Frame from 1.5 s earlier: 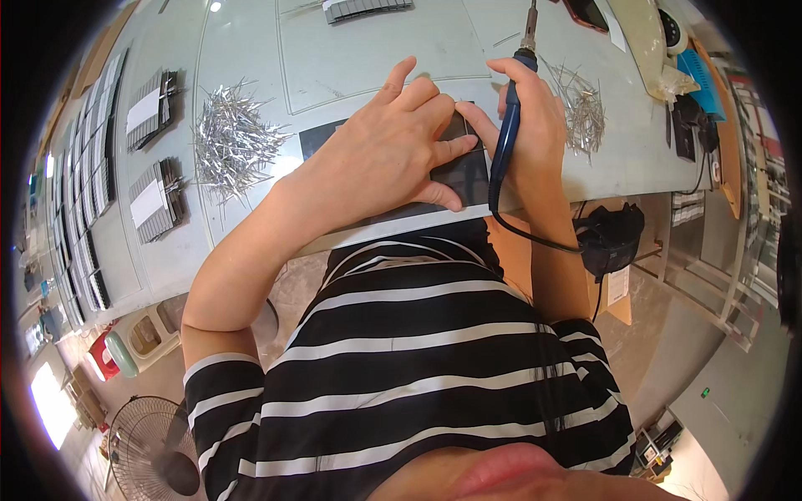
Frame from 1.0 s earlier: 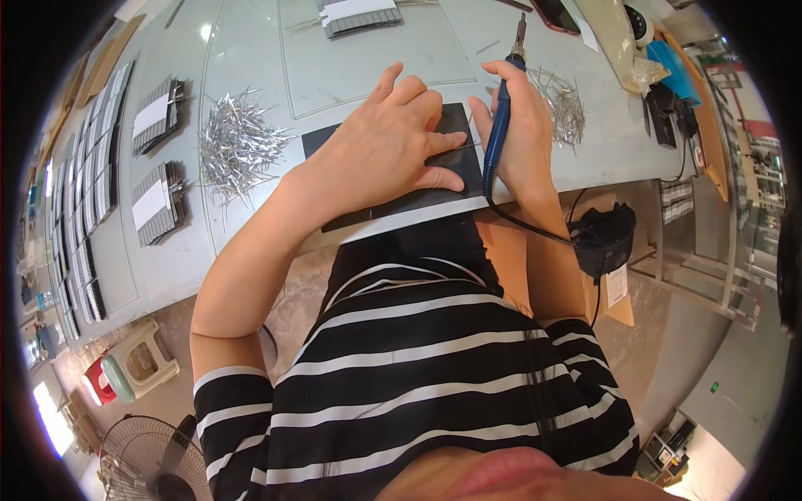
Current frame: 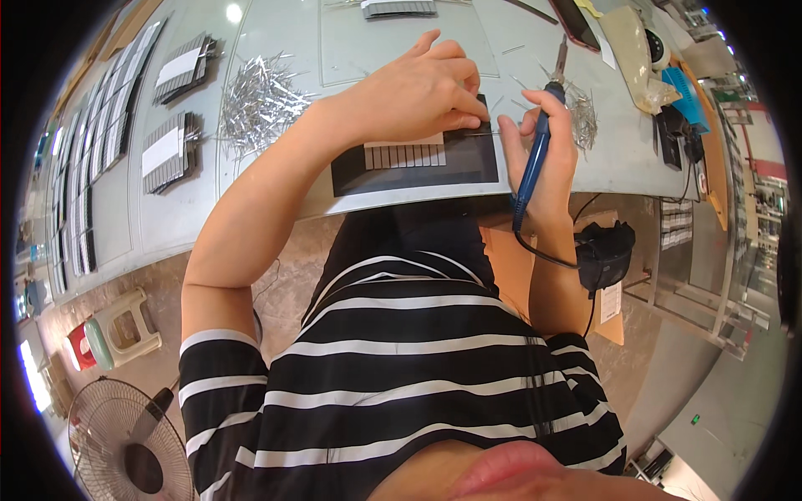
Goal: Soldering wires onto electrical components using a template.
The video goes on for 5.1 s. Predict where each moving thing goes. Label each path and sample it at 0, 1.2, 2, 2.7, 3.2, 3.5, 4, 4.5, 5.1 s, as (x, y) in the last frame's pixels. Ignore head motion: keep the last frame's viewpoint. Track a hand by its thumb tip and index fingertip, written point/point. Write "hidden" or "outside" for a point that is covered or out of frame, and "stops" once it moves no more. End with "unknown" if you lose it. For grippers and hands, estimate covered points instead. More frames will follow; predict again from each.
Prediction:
blue soldering iron: (549, 110) (573, 161) (582, 136) (568, 125) (564, 153) (570, 159) (560, 158) stops
left hand: (472, 126)/(476, 116) (385, 188)/(392, 83) (407, 186)/(418, 111) (418, 180)/(428, 153) (413, 177)/(434, 152) (411, 176)/(435, 151) (403, 174)/(430, 152) stops
right hand: (502, 123)/(523, 95) (609, 201)/(611, 152) (604, 130)/(583, 130) (549, 133)/(553, 108) (562, 151)/(569, 137) (569, 150)/(568, 152) (554, 141)/(564, 155) (543, 139)/(563, 153) (540, 140)/(560, 152)

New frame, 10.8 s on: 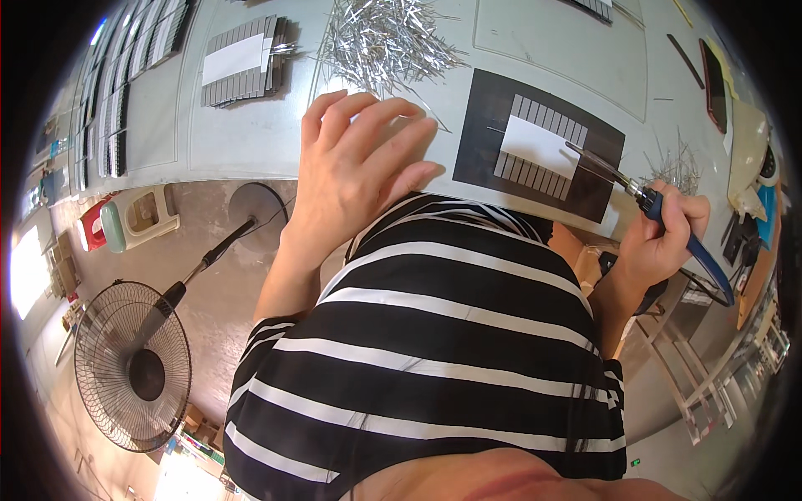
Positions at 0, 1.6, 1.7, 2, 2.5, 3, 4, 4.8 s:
blue soldering iron: (654, 204) (620, 184) (619, 181) (609, 176) (594, 171) stops
left hand: (432, 166)/(430, 127) (468, 187)/(469, 133) (470, 188)/(473, 134) stops
right hand: (669, 192)/(668, 209) (631, 168)/(637, 186) (628, 165)/(633, 182) (607, 157)/(626, 174) (586, 150)/(610, 167) (593, 153)/(618, 172) stops

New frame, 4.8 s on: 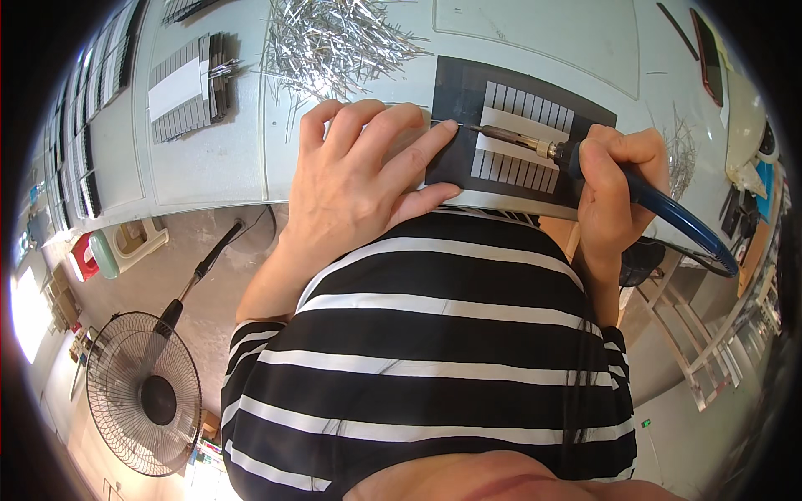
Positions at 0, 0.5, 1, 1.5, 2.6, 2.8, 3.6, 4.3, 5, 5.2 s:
blue soldering iron: (585, 163) (581, 162) (584, 178) (595, 180) (648, 169) (647, 169) (653, 193) (646, 196) (666, 174) (670, 178)
gray striped cell component with white band: (523, 139) (523, 139) (523, 139) (523, 139) (511, 154) (505, 156) (518, 133) outside outside outside
thin silver wire strip: hidden hidden hidden hidden (585, 178) (581, 178) (604, 164) outside outside outside
left hand: (447, 188)/(446, 129) (448, 190)/(445, 130) (442, 177)/(418, 103) (413, 131)/(395, 84) (498, 203)/(542, 117) (476, 197)/(533, 125) (465, 167)/(551, 90) outside (242, 61)/outside (188, 125)/(191, 28)
right hand: (580, 143)/(608, 163) (575, 142)/(602, 157) (558, 150)/(592, 166) (596, 160)/(612, 177) (657, 170)/(658, 169) (657, 175)/(658, 175) (667, 202)/(659, 195) (660, 205)/(652, 199) (683, 197)/(680, 175) (686, 195)/(682, 169)

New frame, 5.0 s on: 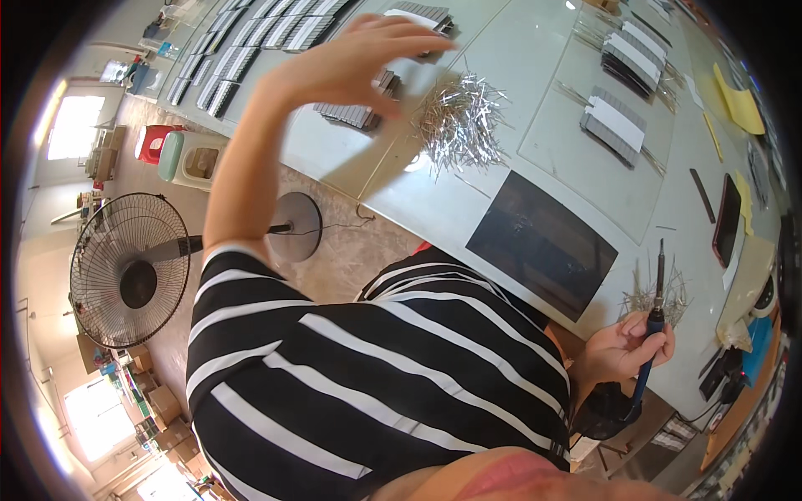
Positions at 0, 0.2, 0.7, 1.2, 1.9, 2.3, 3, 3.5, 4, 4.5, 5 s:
blue soldering iron: (655, 319) (657, 323) (664, 339) (646, 291) (622, 281) (634, 290) (619, 281) stops
gray striped cell component with white band: (351, 103) (351, 103) (353, 78) (536, 229) (540, 234) stops
left hand: (397, 102)/(461, 50) (331, 116)/(383, 54) (329, 106)/(375, 44) (506, 261)/(560, 237) (521, 270)/(559, 240) (525, 264)/(563, 238) (526, 267)/(567, 251) (530, 257)/(567, 253) (526, 255)/(570, 255) stops
right hand: (664, 340)/(667, 322) (667, 338)/(670, 317) (656, 351)/(671, 330) (620, 273)/(643, 266) (593, 271)/(611, 259) (599, 273)/(626, 268) (582, 270)/(612, 261) stops

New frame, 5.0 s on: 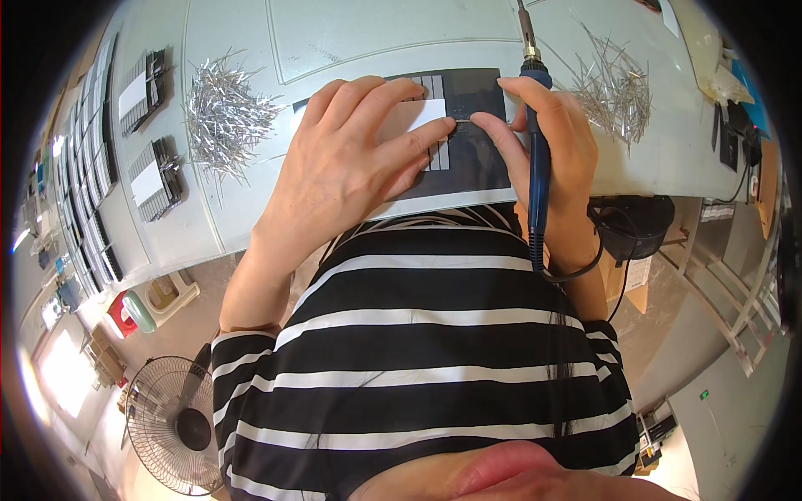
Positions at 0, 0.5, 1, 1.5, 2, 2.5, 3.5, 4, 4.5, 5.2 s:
blue soldering iron: (535, 100) (537, 101) (604, 157) (584, 159) (580, 154) (580, 136) (581, 135) (614, 141) (620, 142) (534, 139)
thin silver wire strip: hidden hidden hidden hidden hidden hidden hidden hidden (300, 147) (347, 129)
right hand: (483, 123)/(506, 85) (483, 122)/(507, 85) (604, 133)/(617, 126) (569, 130)/(596, 159) (564, 124)/(594, 154) (566, 104)/(593, 138) (568, 104)/(594, 140) (606, 112)/(618, 139) (611, 125)/(616, 108) (530, 103)/(564, 138)

